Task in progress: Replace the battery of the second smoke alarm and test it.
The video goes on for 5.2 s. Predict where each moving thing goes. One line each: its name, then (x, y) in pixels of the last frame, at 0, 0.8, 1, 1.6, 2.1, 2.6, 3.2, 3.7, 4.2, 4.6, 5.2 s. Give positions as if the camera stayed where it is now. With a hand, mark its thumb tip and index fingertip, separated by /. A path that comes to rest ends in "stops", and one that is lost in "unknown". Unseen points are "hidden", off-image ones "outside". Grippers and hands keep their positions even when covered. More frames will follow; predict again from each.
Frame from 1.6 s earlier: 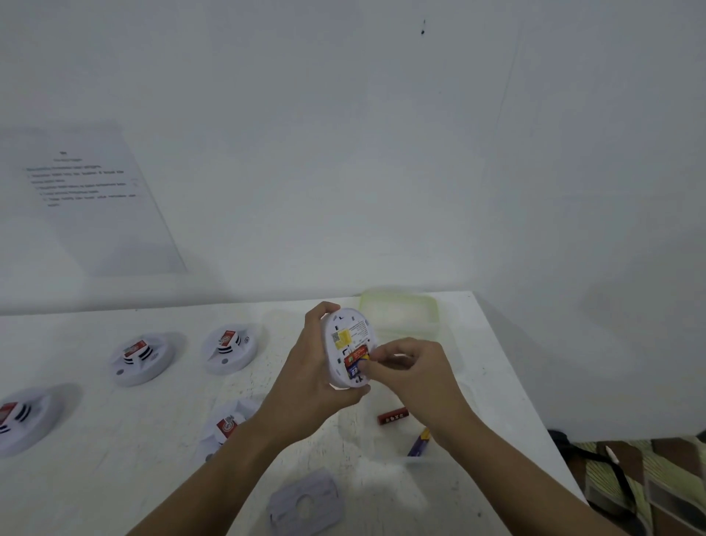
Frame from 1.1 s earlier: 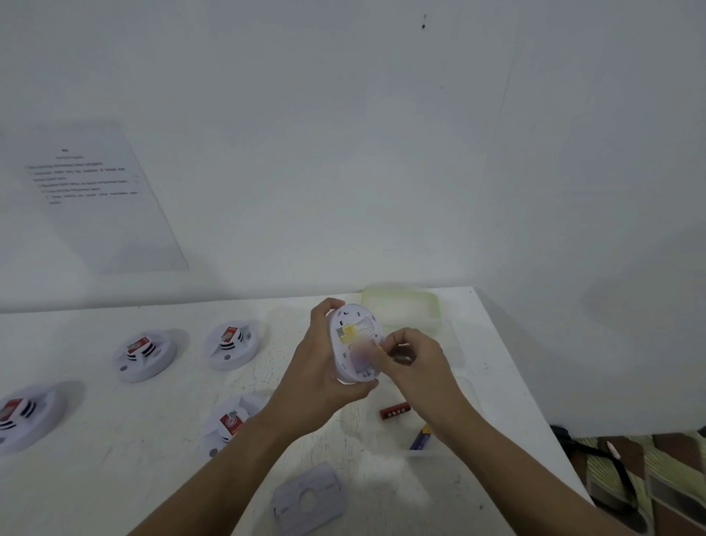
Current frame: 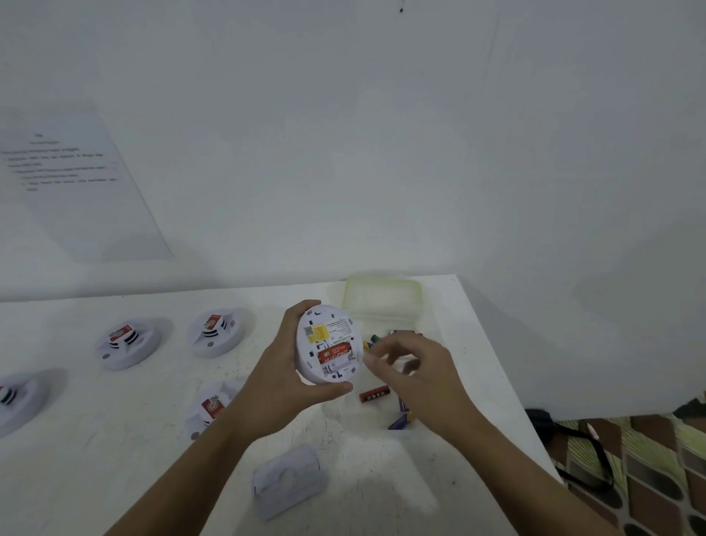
round white smoke alarm: (329, 344) (342, 345) (340, 339) (338, 335) (339, 335) (335, 342) (331, 342) (325, 343) (314, 347) (312, 343) (318, 319)
red battery: (334, 353) (351, 353) (349, 346) (347, 341) (348, 340) (342, 353) (338, 357) (369, 346) (369, 407) (385, 411) (385, 411)
left hand: (352, 386)/(327, 306) (368, 383)/(348, 313) (369, 375)/(345, 316) (370, 371)/(338, 304) (369, 368)/(341, 304) (359, 382)/(337, 310) (357, 381)/(348, 310) (347, 385)/(330, 301) (333, 392)/(310, 311) (331, 386)/(309, 310) (334, 356)/(315, 288)
right hand: (367, 355)/(375, 354) (339, 359)/(351, 341) (340, 353)/(355, 340) (341, 347)/(357, 337) (338, 350)/(356, 334) (343, 350)/(351, 344) (343, 353)/(334, 344) (380, 332)/(373, 319) (369, 389)/(366, 390) (380, 359)/(375, 360) (372, 341)/(366, 337)

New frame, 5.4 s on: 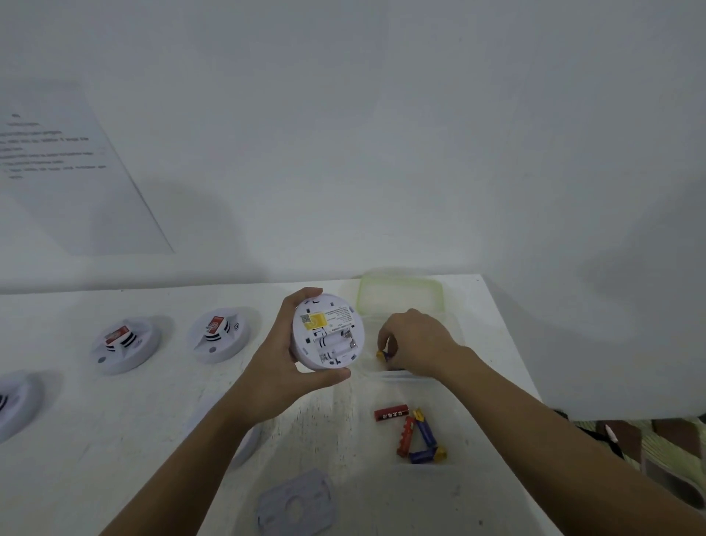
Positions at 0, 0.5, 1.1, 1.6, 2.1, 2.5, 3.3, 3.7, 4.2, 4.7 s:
round white smoke alarm: (329, 333) (326, 334) (329, 359) (331, 370) (327, 368) (330, 358) (323, 334) (327, 335) (340, 364) (328, 370)
blue and yellow battery: (384, 357) (383, 318) (357, 366) (347, 384) (341, 382) (343, 376) (333, 351) (338, 351) (352, 384) (340, 393)
green battery: (404, 357) (404, 357) (404, 357) (404, 357) hidden hidden (392, 347) (378, 307) (354, 362) (330, 385)
left hand: (346, 376)/(325, 297) (349, 378)/(322, 297) (368, 411)/(318, 316) (367, 421)/(319, 325) (370, 415)/(318, 322) (361, 400)/(321, 316) (345, 374)/(317, 300) (354, 375)/(322, 300) (366, 412)/(341, 325) (365, 420)/(333, 326)
right hand: (389, 358)/(382, 349) (383, 313)/(389, 305) (367, 355)/(376, 348) (361, 380)/(367, 368) (350, 376)/(354, 367) (367, 352)/(354, 365) (398, 354)/(392, 340) (387, 312)/(369, 295) (359, 352)/(352, 337) (337, 381)/(327, 366)

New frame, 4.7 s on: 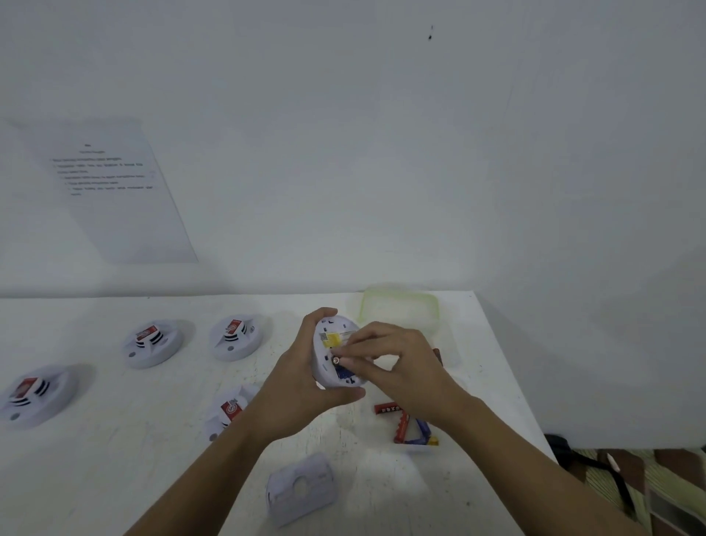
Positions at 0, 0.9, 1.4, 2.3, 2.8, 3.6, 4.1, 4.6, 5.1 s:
round white smoke alarm: (336, 351) (355, 350) (261, 362) (230, 370) (260, 361) (281, 346) stops
white plastic back cover plate: (301, 488) (301, 488) (301, 488) (299, 454) (307, 326) (290, 330) (291, 331) (291, 340) (294, 341)
blue and yellow battery: (345, 372) (358, 373) (273, 381) (239, 391) (270, 379) (286, 370) hidden hidden hidden
green battery: (339, 359) (359, 361) (268, 370) (233, 380) (265, 368) (283, 349) (294, 338) hidden hidden
left hand: (366, 394)/(341, 316) (374, 389)/(355, 308) (285, 410)/(258, 325) (246, 420)/(227, 330) (281, 403)/(261, 321) (301, 377)/(279, 309) (298, 375)/(273, 309) (304, 384)/(280, 309) (306, 383)/(284, 306)
right hand: (344, 359)/(336, 347) (351, 362)/(378, 340) (328, 356)/(325, 363) (301, 452)/(300, 442) (308, 327)/(298, 315) (272, 346)/(280, 317) (270, 349)/(286, 317) (266, 347)/(287, 321) (269, 346)/(300, 325)

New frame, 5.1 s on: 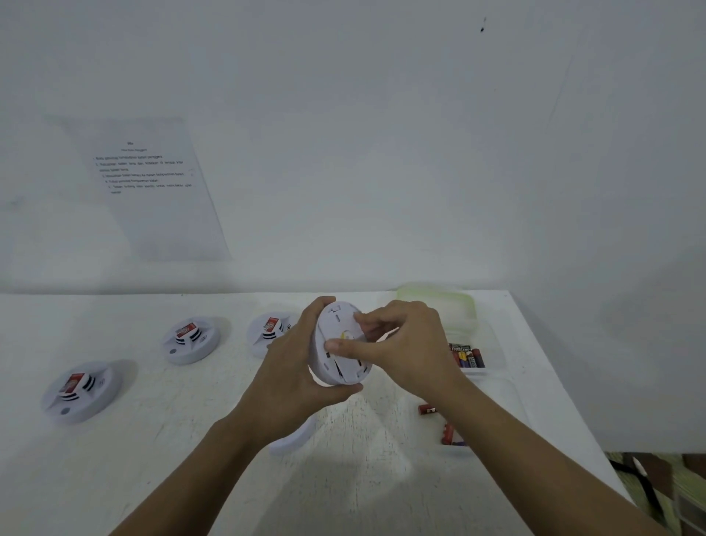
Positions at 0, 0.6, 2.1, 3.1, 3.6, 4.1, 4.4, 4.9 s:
round white smoke alarm: (340, 344) (339, 341) (297, 333) (195, 373) (167, 379) (161, 372) (158, 369) (158, 366)
left hand: (363, 383)/(339, 305) (353, 373)/(333, 311) (304, 357)/(282, 303) (196, 403)/(187, 335) (163, 405)/(160, 340) (162, 399)/(161, 335) (157, 393)/(155, 337) (156, 390)/(150, 334)
right hand: (330, 345)/(353, 324) (328, 332)/(360, 326) (323, 331)/(312, 299) (187, 426)/(216, 342) (170, 424)/(194, 346) (159, 416)/(180, 337) (158, 409)/(175, 340) (157, 407)/(176, 334)

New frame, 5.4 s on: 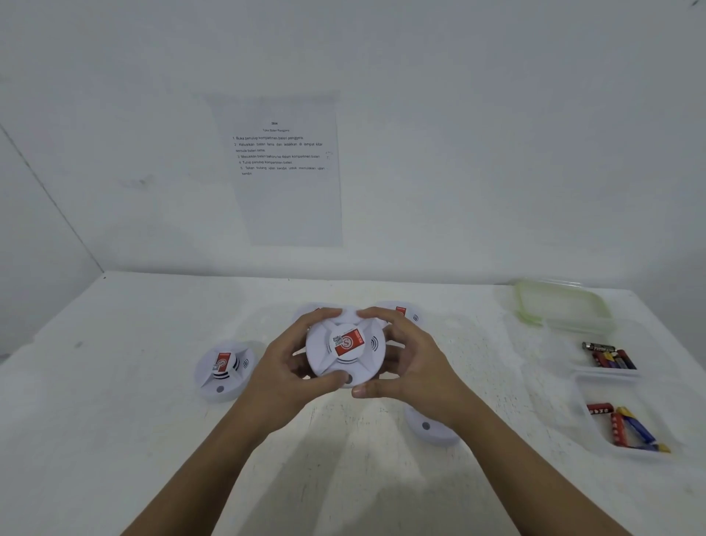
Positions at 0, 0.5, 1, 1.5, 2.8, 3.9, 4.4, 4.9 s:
round white smoke alarm: (345, 347) (349, 352) (353, 350) (348, 355) (346, 369) (346, 371) (340, 395) (341, 399)
left hand: (347, 373)/(337, 318) (352, 381)/(343, 322) (355, 374)/(346, 318) (345, 383)/(340, 318) (341, 400)/(336, 336) (340, 403)/(335, 338) (333, 424)/(329, 367) (331, 423)/(326, 375)
right hand: (352, 391)/(359, 317) (353, 396)/(362, 322) (357, 394)/(365, 322) (353, 398)/(360, 327) (347, 408)/(358, 341) (347, 409)/(355, 345) (349, 427)/(348, 373) (346, 428)/(350, 375)

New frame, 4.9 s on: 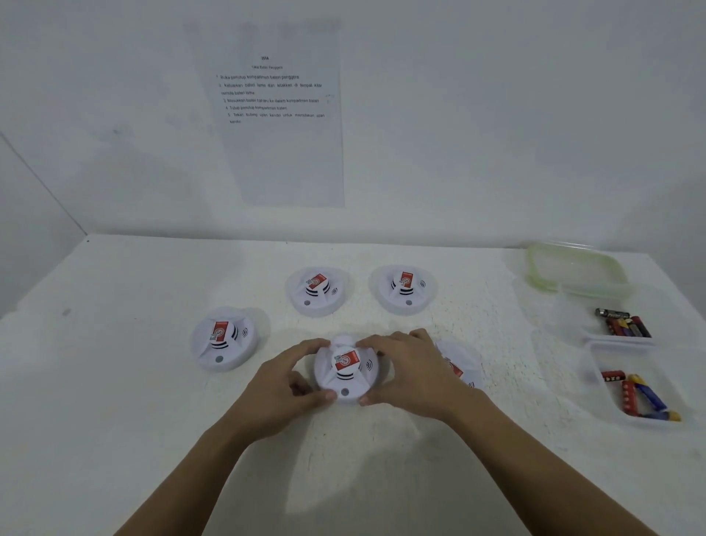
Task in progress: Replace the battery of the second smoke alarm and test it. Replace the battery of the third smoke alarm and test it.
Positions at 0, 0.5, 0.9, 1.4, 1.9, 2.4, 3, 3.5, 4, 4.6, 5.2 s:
round white smoke alarm: (317, 291) (317, 291) (317, 291) (326, 276) (379, 285) (467, 301) (597, 313) (584, 314) (572, 324) (564, 328) (539, 337)
white plastic back cover plate: hidden hidden hidden hidden hidden (469, 299) (588, 306) (593, 311) (575, 321) (576, 324) (568, 306)
left hand: (337, 394)/(331, 345) (318, 370)/(330, 326) (329, 310)/(324, 266) (337, 296)/(328, 246) (392, 301)/(379, 244) (476, 358)/(456, 261) (615, 369)/(552, 271) (590, 368)/(538, 280) (593, 375)/(560, 279) (585, 379)/(555, 280) (546, 385)/(533, 296)
right hand: (352, 399)/(356, 344) (350, 338)/(352, 319) (347, 291)/(353, 274) (353, 275)/(349, 262) (398, 265)/(384, 253) (471, 305)/(467, 279) (587, 313)/(596, 278) (593, 309)/(604, 282) (568, 325)/(566, 291) (561, 331)/(566, 291) (582, 293)/(571, 302)

